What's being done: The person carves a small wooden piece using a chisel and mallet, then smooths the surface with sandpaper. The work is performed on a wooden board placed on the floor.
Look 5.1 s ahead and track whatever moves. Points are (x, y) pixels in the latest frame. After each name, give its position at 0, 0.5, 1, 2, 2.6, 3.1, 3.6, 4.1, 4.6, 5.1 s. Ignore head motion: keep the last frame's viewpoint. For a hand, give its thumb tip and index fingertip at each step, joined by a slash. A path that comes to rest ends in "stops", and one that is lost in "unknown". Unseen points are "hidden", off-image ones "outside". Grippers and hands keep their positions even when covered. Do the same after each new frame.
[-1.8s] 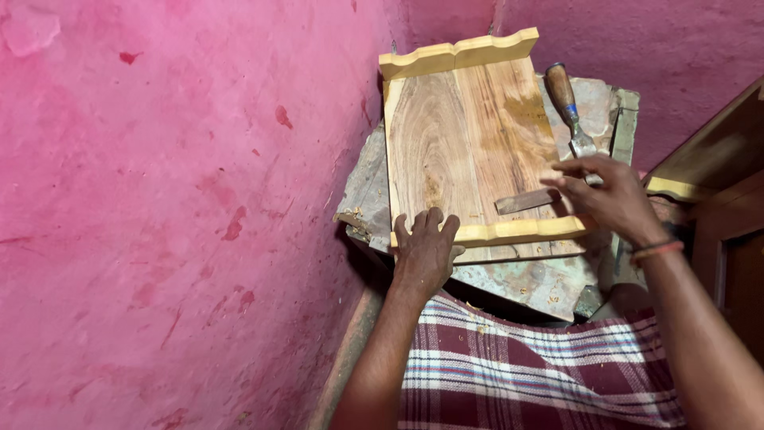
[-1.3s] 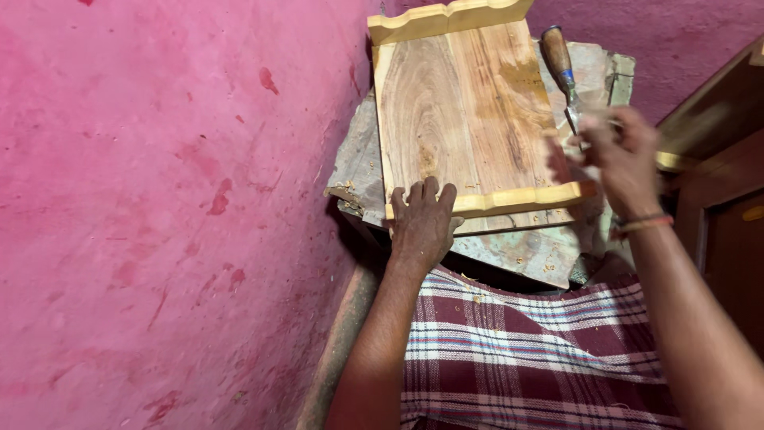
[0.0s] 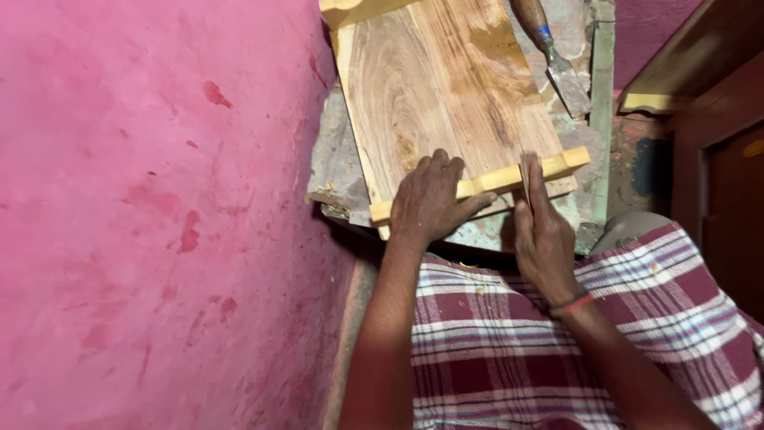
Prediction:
folded sandpaper: (529, 176) (534, 169) (563, 188) (537, 201) (539, 191) (535, 196) (534, 202) (537, 195) (541, 185) (545, 188)
right hand: (520, 208)/(537, 166) (530, 193)/(547, 151) (570, 197)/(557, 188) (544, 185)/(517, 192) (538, 183)/(520, 193) (535, 184)/(519, 205) (533, 179)/(513, 200) (535, 185)/(517, 204) (539, 184)/(520, 205) (546, 179)/(527, 195)

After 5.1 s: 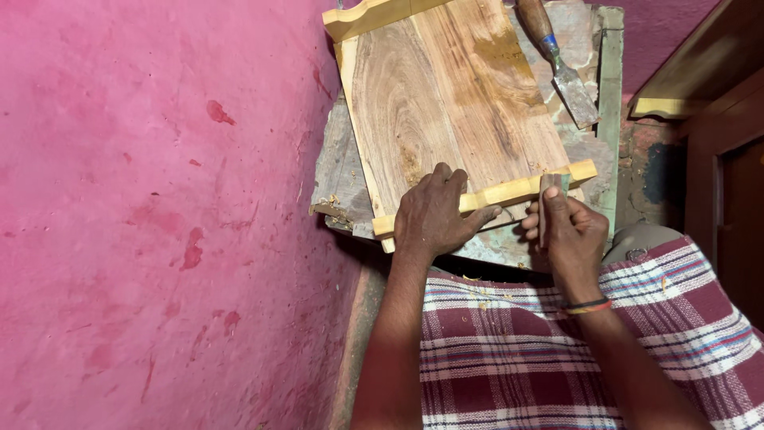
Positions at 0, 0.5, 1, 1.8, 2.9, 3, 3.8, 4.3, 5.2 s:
folded sandpaper: (552, 201) (542, 209) (546, 208) (546, 203) (546, 209) (546, 198) (538, 216) stops

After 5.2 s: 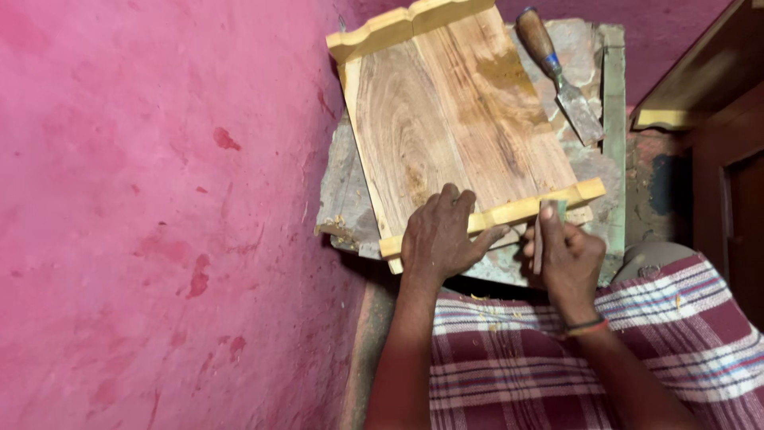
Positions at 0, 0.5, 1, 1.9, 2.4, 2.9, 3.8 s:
folded sandpaper: (547, 228) (549, 225) (558, 212) (550, 224) (554, 217) (563, 209) (550, 224)

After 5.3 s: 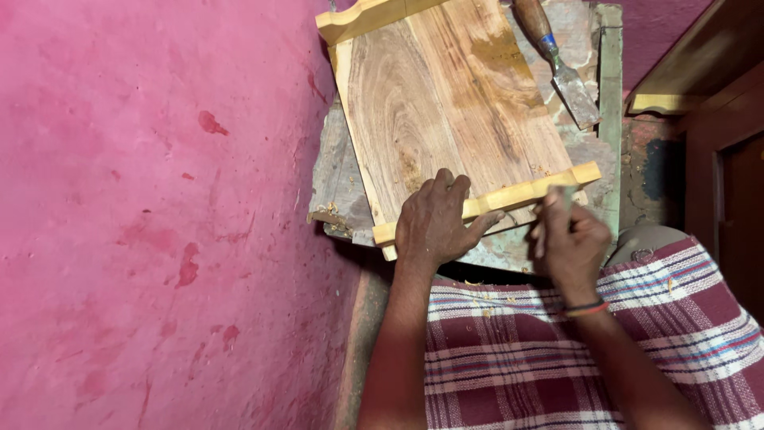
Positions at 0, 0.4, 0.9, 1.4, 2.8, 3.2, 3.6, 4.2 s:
right hand: (553, 197)/(537, 217) (551, 195)/(541, 216) (561, 193)/(552, 214) (547, 187)/(534, 210) stops

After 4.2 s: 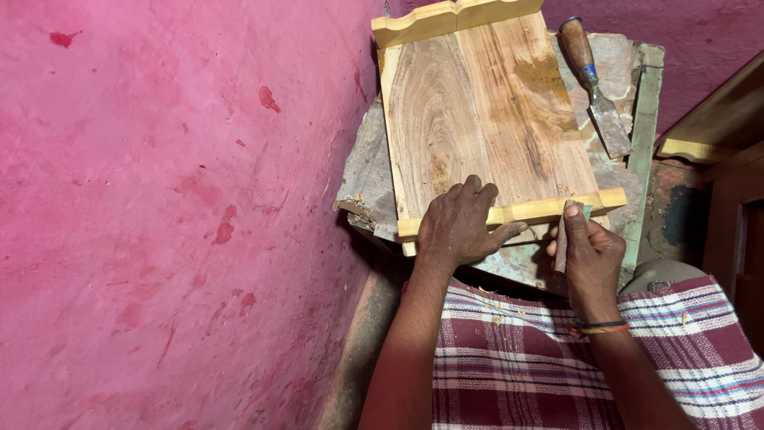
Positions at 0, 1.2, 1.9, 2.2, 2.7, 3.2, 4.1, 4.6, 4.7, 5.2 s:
small wooden stool with carved yellow legs: (489, 118) (489, 123) (492, 115) (493, 113) (492, 114) (493, 117) (501, 109) (495, 115) (503, 111) (495, 114)

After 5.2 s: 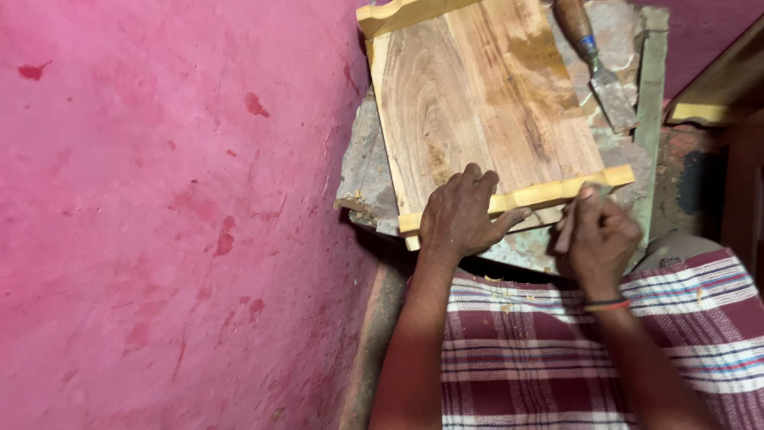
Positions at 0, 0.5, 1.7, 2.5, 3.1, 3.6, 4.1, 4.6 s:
folded sandpaper: (578, 213) (566, 221) (582, 214) (583, 215) (583, 216) (586, 210) (607, 198) (598, 202)
right hand: (584, 194)/(566, 212) (580, 194)/(564, 209) (589, 193)/(572, 220) (584, 193)/(580, 210) (582, 203)/(583, 230) (577, 208)/(577, 228) (602, 198)/(595, 215) (593, 203)/(598, 226)

